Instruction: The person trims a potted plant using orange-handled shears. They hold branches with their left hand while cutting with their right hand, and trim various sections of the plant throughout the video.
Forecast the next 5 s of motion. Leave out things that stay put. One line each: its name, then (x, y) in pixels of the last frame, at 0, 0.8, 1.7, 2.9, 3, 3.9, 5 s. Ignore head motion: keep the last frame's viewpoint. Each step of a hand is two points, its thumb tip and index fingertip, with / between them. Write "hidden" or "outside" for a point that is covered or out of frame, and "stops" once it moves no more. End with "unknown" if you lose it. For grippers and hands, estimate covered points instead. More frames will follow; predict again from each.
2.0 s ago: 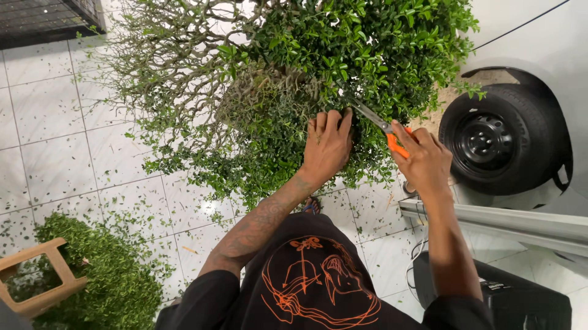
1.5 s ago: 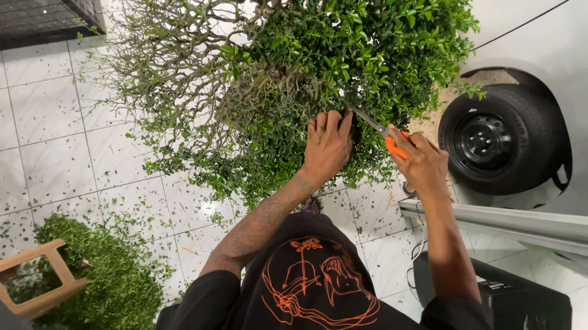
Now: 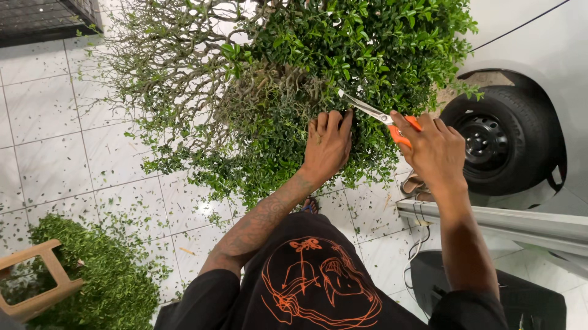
orange-handled shears: (389, 120) (394, 124) (397, 123) (393, 116) (393, 117) (391, 118) (395, 134)
right hand: (400, 141)/(394, 118) (397, 145)/(398, 118) (410, 146)/(401, 123) (416, 126)/(397, 109) (418, 125)/(397, 109) (406, 143)/(395, 116) (401, 158)/(401, 131)

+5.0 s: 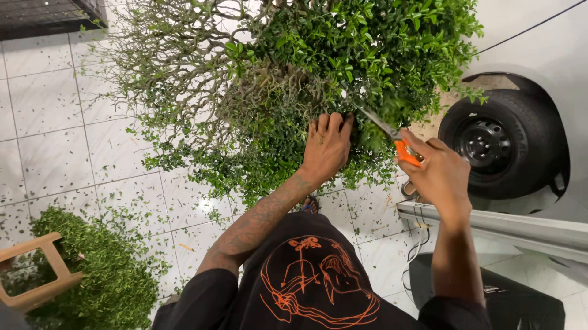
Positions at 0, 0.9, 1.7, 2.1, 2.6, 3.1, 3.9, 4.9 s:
left hand: (349, 133)/(354, 117) (345, 132)/(348, 119) (344, 130)/(342, 131) (340, 127)/(341, 127) (329, 120)/(329, 130) (352, 127)/(349, 120) (355, 131)/(350, 124) (353, 134)/(352, 116)
right hand: (403, 161)/(403, 134) (405, 164)/(407, 135) (404, 153)/(407, 127) (398, 149)/(397, 127) (399, 150)/(395, 130) (408, 163)/(411, 134) (395, 156)/(394, 129) (388, 159)/(390, 132)

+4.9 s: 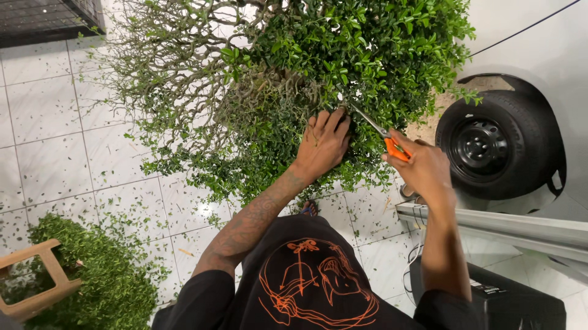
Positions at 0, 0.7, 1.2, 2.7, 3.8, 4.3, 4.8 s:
orange-handled shears: (387, 136) (381, 139) (375, 151) (385, 137) (369, 128) stops
right hand: (384, 161)/(386, 135) (380, 156)/(382, 141) (377, 165)/(371, 164) (391, 164)/(392, 134) (374, 152)/(375, 124) (368, 152)/(373, 127) (370, 150)/(370, 126)

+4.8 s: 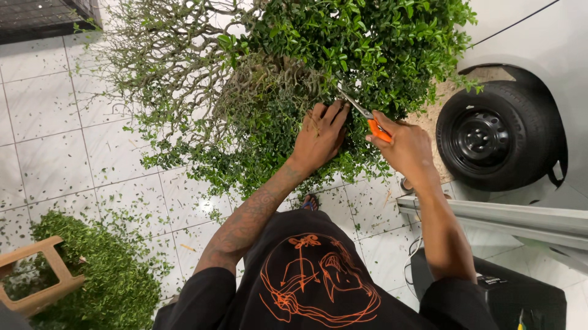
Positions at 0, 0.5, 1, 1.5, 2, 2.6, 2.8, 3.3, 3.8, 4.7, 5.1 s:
orange-handled shears: (370, 117) (372, 127) (362, 120) (374, 125) (381, 122) (375, 117) (375, 116) (374, 115) (376, 111) (380, 110) (376, 104)
right hand: (371, 138)/(371, 115) (373, 138)/(373, 144) (358, 130)/(362, 139) (373, 138)/(371, 144) (393, 147)/(388, 116) (388, 140)/(382, 112) (388, 139)/(381, 111) (387, 137)/(379, 110) (390, 131)/(383, 105) (399, 130)/(386, 103) (398, 108)/(383, 96)

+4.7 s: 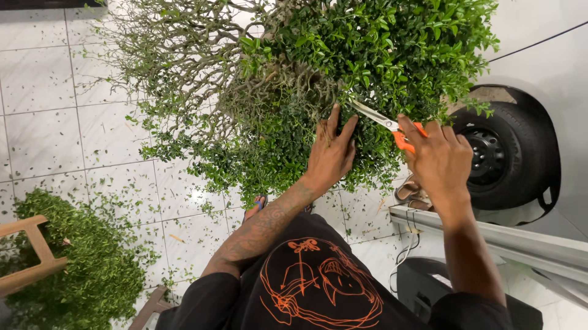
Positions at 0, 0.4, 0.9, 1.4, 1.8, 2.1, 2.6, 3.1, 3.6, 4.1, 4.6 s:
orange-handled shears: (393, 126) (390, 121) (385, 118) (410, 138) (431, 160) (403, 147) (397, 145) (398, 142) (392, 135) (401, 144) (392, 148)
right hand: (410, 148)/(401, 121) (413, 127)/(399, 114) (406, 125)/(393, 110) (419, 159)/(419, 135) (435, 186)/(437, 154) (401, 170)/(410, 141) (398, 171)/(406, 142) (400, 168)/(408, 138) (398, 160)/(400, 132) (407, 171)/(408, 140) (390, 170)/(393, 161)

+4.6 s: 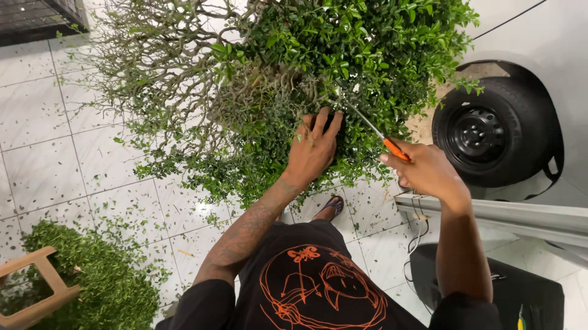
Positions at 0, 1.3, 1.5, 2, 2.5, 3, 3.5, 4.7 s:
right hand: (384, 160)/(386, 152) (376, 155)/(383, 165) (375, 154)/(381, 159) (374, 157)/(380, 145) (383, 160)/(387, 156) (379, 158)/(383, 153) (379, 160)/(381, 153) (380, 157)/(386, 140)

